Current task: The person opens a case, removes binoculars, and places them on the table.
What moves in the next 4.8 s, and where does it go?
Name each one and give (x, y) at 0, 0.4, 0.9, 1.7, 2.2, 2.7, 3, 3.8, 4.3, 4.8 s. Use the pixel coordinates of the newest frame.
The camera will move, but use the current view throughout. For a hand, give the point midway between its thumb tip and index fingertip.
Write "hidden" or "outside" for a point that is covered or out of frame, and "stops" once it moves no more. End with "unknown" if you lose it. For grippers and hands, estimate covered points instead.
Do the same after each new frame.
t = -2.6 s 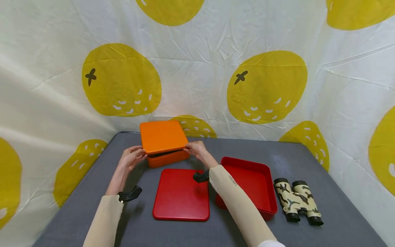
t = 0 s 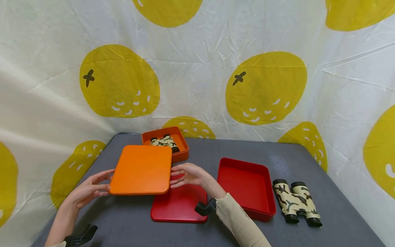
orange square lid: (142, 169) (137, 176) (132, 184) (125, 193) stops
left hand: (116, 178) (110, 183) unknown
right hand: (175, 170) (170, 173) (164, 181) (156, 189) (158, 185) (157, 187) (163, 179) (179, 156) (186, 150) (183, 146)

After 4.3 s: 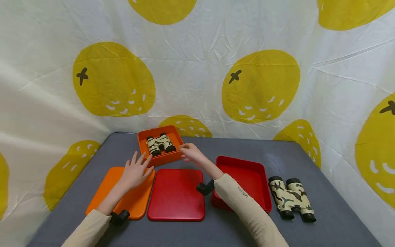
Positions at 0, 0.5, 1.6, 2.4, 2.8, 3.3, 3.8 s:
right hand: (182, 149) (180, 146) (162, 144) (165, 148) (165, 148) (165, 147) (166, 141)

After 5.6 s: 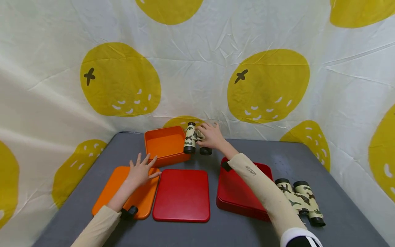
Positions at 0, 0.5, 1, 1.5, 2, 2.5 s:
camouflage binoculars: (198, 138) (207, 136) (209, 138) (210, 146) stops
right hand: (199, 136) (208, 134) (211, 136) (211, 145) stops

